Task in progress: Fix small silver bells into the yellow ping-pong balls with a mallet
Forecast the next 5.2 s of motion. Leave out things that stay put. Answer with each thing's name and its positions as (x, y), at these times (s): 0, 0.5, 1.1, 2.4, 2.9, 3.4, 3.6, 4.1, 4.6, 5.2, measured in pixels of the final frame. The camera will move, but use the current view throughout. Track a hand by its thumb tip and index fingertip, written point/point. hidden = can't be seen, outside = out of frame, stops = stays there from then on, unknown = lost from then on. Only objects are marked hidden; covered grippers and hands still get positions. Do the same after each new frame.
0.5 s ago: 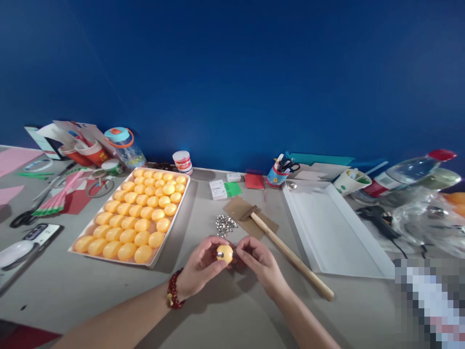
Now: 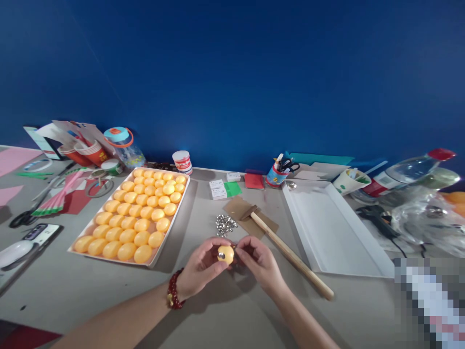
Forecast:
right hand: (278, 249)/(280, 254) (279, 250)/(280, 254) (281, 250)/(279, 252) (274, 262)/(276, 266) stops

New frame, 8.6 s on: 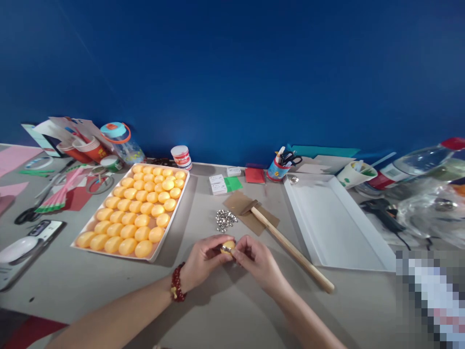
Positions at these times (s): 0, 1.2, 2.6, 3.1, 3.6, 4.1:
yellow ping-pong ball with silver studs: (228, 249) (216, 238) (213, 236) (212, 235) (212, 235) (216, 239)
wooden-handled hammer: (286, 243) (279, 242) (266, 254) (271, 250) (265, 254) (269, 255)
left hand: (273, 257)/(275, 243) (261, 243)/(261, 224) (260, 240)/(260, 223) (254, 239)/(257, 223) (255, 236)/(257, 221) (257, 243)/(260, 229)
right hand: (273, 251)/(279, 258) (307, 232)/(304, 229) (295, 246)/(289, 243) (299, 242)/(295, 241) (292, 248)/(286, 244) (300, 241)/(298, 242)

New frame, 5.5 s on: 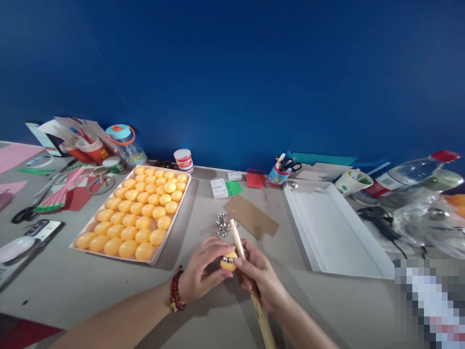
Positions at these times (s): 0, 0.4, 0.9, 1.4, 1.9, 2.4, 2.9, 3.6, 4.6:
yellow ping-pong ball with silver studs: (229, 261) (229, 259) (230, 258) (230, 256) (228, 253) (227, 254) (227, 254) (229, 259) (223, 248)
wooden-handled hammer: (251, 284) (251, 283) (252, 283) (251, 283) (252, 281) (249, 280) (249, 282) (250, 282) (262, 271)
left hand: (271, 277)/(276, 252) (270, 273)/(276, 251) (270, 272)/(274, 248) (268, 270)/(272, 248) (268, 268)/(272, 244) (269, 268)/(272, 245) (268, 266)/(272, 244) (269, 271)/(275, 249) (266, 260)/(269, 241)
right hand: (276, 257)/(275, 254) (278, 254)/(275, 252) (277, 254)/(275, 251) (277, 256)/(275, 250) (278, 255)/(275, 247) (277, 256)/(273, 249) (277, 256)/(273, 249) (276, 256)/(274, 249) (288, 246)/(283, 240)

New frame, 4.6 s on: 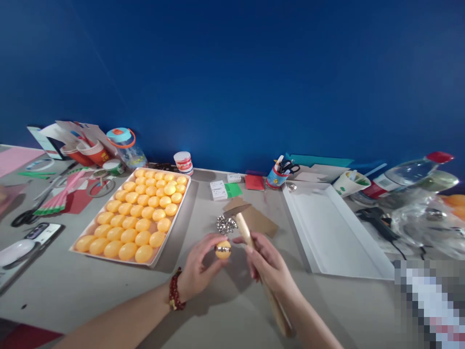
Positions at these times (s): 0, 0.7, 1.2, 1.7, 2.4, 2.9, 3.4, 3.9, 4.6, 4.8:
wooden-handled hammer: (262, 272) (285, 253) stops
small silver tack-like bell: hidden hidden hidden (236, 230) (236, 243) (234, 244) stops
left hand: (266, 262)/(269, 243) (258, 250)/(261, 237) (258, 252)/(263, 241) (258, 251)/(265, 242) (264, 259)/(268, 244) stops
right hand: (287, 247)/(282, 241) (303, 238)/(295, 228) (285, 250)/(269, 235) (287, 243)/(277, 237) (283, 244)/(281, 244) (281, 248)/(278, 250) (278, 248)/(279, 253) (280, 247)/(282, 254) stops

